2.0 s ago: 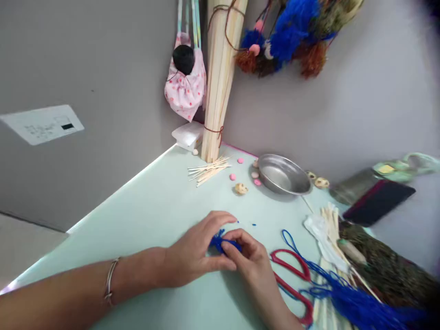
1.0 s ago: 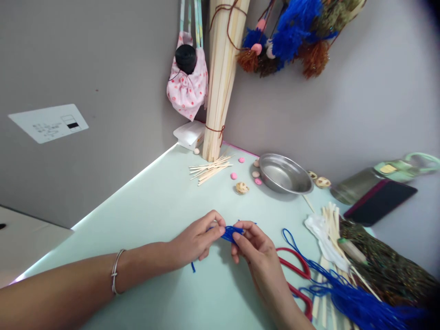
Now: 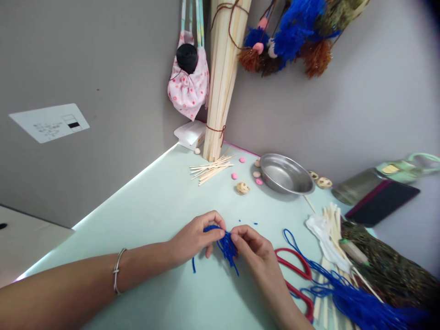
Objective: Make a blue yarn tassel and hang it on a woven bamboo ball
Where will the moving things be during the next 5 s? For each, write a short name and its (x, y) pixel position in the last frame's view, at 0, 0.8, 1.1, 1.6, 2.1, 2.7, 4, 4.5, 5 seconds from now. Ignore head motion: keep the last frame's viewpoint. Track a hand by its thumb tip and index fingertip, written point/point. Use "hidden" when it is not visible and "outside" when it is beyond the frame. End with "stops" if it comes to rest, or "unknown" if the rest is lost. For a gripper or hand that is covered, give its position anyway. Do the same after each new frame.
small blue yarn tassel: (225, 244) (213, 231) (214, 250) (216, 235) (214, 234) (212, 236) (208, 252) (209, 246) (207, 250)
left hand: (226, 232)/(223, 232) (220, 212)/(217, 221) (232, 236)/(224, 241) (234, 239)/(228, 235) (233, 244)/(224, 233) (232, 234)/(224, 244) (230, 239)/(227, 239) (232, 231)/(226, 235) (234, 236)/(222, 239)
right hand: (230, 232)/(229, 243) (227, 245)/(224, 241) (231, 235)/(229, 241) (238, 229)/(236, 251) (232, 235)/(230, 238) (242, 230)/(231, 240) (228, 242)/(229, 243) (232, 232)/(233, 241) (235, 235)/(235, 234)

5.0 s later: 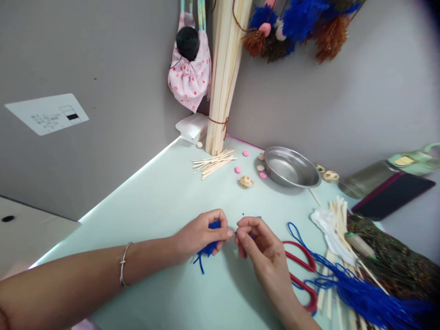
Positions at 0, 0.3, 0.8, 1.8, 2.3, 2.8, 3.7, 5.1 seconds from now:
left hand: (238, 229)/(226, 232) (238, 229)/(228, 231) (236, 229)/(229, 229) (233, 217)/(227, 223) (236, 232)/(230, 231) (234, 222)/(228, 226) (236, 228)/(229, 231) (234, 231)/(229, 223)
right hand: (239, 228)/(239, 227) (246, 220)/(236, 224) (234, 227)/(235, 234) (229, 233)/(235, 229) (235, 229)/(240, 221) (232, 230)/(236, 223) (235, 230)/(240, 221) (236, 230)/(240, 220)

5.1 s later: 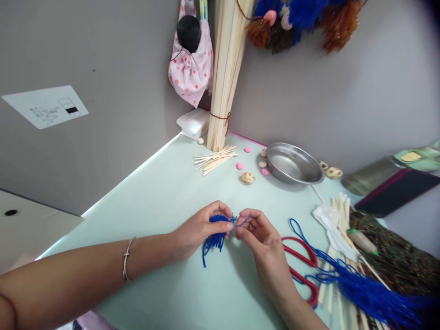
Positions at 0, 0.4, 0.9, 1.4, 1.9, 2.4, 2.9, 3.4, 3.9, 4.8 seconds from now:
left hand: (236, 226)/(231, 218) (239, 229)/(235, 225) (231, 214)/(231, 209) (236, 221)/(232, 217) (235, 217)/(233, 220) (239, 225)/(233, 224) (236, 227)/(231, 227) (240, 227)/(233, 227) (232, 211)/(229, 215) (233, 210)/(228, 213)
right hand: (238, 225)/(242, 216) (247, 217)/(247, 216) (234, 227)/(233, 234) (242, 219)/(235, 235) (237, 222)/(238, 229) (235, 222)/(233, 242) (234, 226)/(235, 232) (236, 227)/(239, 233) (234, 228)/(236, 235) (232, 227)/(235, 235)

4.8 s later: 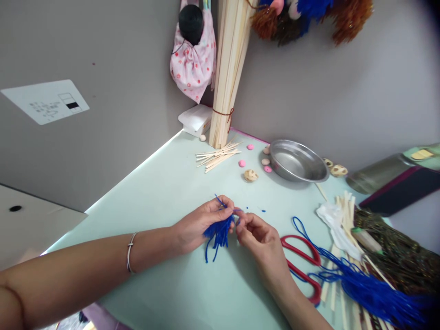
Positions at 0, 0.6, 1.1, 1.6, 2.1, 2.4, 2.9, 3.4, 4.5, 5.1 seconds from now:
small blue yarn tassel: (220, 228) (221, 231) (218, 240) (223, 249) (226, 253) (227, 255) (224, 256) (223, 252) stops
left hand: (236, 208)/(231, 211) (240, 222)/(236, 220) (240, 226)/(236, 221) (246, 237)/(239, 235) (249, 244)/(240, 237) (250, 245)/(238, 241) (241, 249)/(238, 245) (249, 243)/(240, 238) (245, 240)/(239, 235) (246, 244)/(240, 238)
right hand: (235, 225)/(238, 232) (250, 216)/(244, 228) (239, 243)/(239, 249) (254, 241)/(254, 244) (255, 239)/(248, 258) (246, 243)/(246, 257) (238, 251)/(242, 253) (240, 246)/(243, 252) (241, 244)/(242, 245) (243, 243)/(245, 246)

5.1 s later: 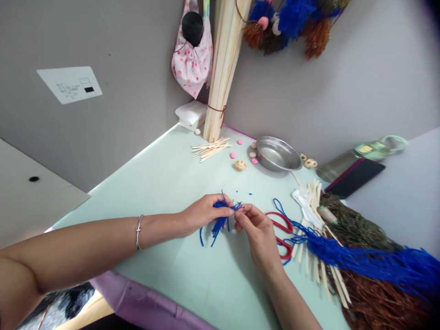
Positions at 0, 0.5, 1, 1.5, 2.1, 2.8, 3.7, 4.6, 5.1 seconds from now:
left hand: (237, 212)/(232, 209) (237, 200)/(232, 200) (241, 213)/(230, 208) (231, 194)/(226, 196) (221, 190)/(221, 179) (236, 215)/(233, 209) (236, 212)/(231, 212) (238, 204)/(231, 208) (240, 211)/(233, 209)
right hand: (235, 211)/(236, 214) (232, 212)/(233, 217) (245, 205)/(241, 212) (234, 211)/(234, 221) (232, 216)/(234, 224) (240, 209)/(240, 216) (234, 212)/(235, 212) (232, 214)/(233, 216) (234, 212)/(236, 217)

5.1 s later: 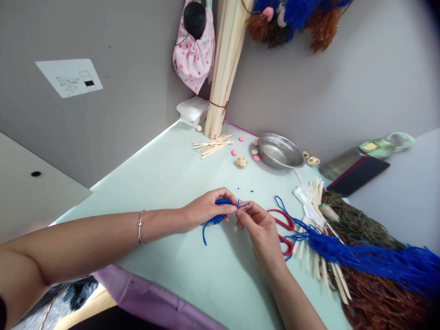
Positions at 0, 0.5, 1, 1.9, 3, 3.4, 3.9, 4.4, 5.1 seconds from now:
left hand: (242, 208)/(235, 206) (241, 199)/(234, 202) (240, 204)/(234, 205) (241, 204)/(234, 207) (240, 210)/(235, 210) (239, 212)/(234, 212) (237, 207)/(233, 208) stops
right hand: (236, 209)/(238, 214) (234, 210)/(236, 215) (251, 202)/(244, 202) (237, 210)/(237, 216) (238, 209)/(240, 209) (235, 213)/(237, 212) (235, 210)/(236, 213) (245, 204)/(238, 213) (239, 207)/(237, 215)

